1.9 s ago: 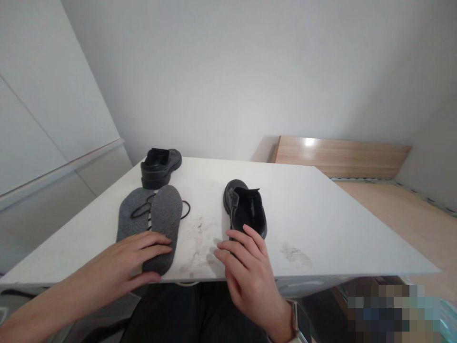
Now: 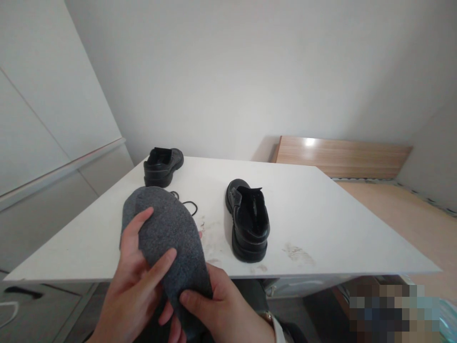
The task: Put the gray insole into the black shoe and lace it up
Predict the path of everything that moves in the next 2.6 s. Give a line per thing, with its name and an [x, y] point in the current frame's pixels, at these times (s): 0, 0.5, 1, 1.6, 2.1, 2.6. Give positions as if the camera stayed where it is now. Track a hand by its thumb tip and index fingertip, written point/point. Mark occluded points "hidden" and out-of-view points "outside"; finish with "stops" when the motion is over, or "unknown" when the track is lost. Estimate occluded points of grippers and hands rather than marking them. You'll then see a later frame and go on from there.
black leather shoe: [248, 220] [248, 220] [248, 220] [251, 218] [255, 209] [253, 211]
gray felt insole: [174, 253] [172, 248] [192, 237] [271, 219] [299, 208] [260, 201]
left hand: [180, 245]/[157, 212] [167, 226]/[151, 199] [201, 242]/[190, 202] [257, 210]/[259, 207] [249, 204]/[247, 177] [248, 205]/[247, 177]
right hand: [173, 295]/[167, 296] [188, 286]/[176, 298] [194, 286]/[212, 245] [269, 239]/[261, 235] [297, 216]/[292, 209] [281, 205]/[286, 215]

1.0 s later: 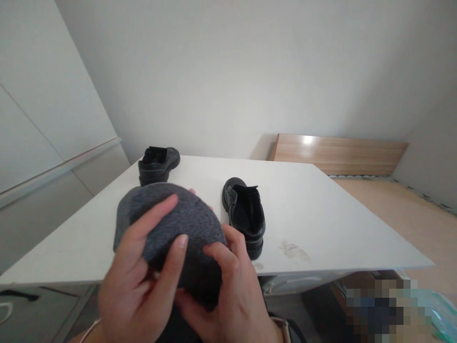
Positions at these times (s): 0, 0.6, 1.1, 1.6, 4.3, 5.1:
black leather shoe: [244, 215] [248, 217] [251, 208] [250, 210] [234, 222] [222, 226]
gray felt insole: [182, 238] [264, 219] [295, 207] [257, 200] hidden hidden
left hand: [193, 243]/[181, 202] [253, 208]/[255, 206] [245, 203]/[243, 176] [244, 204]/[243, 175] [217, 200]/[236, 184] [217, 195]/[234, 185]
right hand: [187, 287]/[205, 246] [264, 238]/[256, 235] [293, 214]/[288, 207] [277, 204]/[282, 214] unknown

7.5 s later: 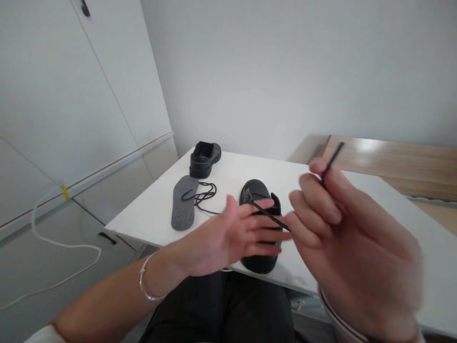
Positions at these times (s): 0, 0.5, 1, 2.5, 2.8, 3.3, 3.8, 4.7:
black leather shoe: [259, 225] [259, 225] [259, 225] [259, 225] [259, 225] [261, 224] [257, 224] [279, 220]
black shoelace: [278, 222] [298, 206] [289, 192] [263, 185] [262, 186] [265, 186] [264, 187] [277, 175]
left hand: [237, 182]/[280, 209] [161, 135]/[157, 141] [193, 114]/[199, 128] [247, 189]/[247, 192] [246, 189]/[247, 191] [251, 188]/[254, 190] [249, 191]/[248, 194] [274, 166]/[270, 167]

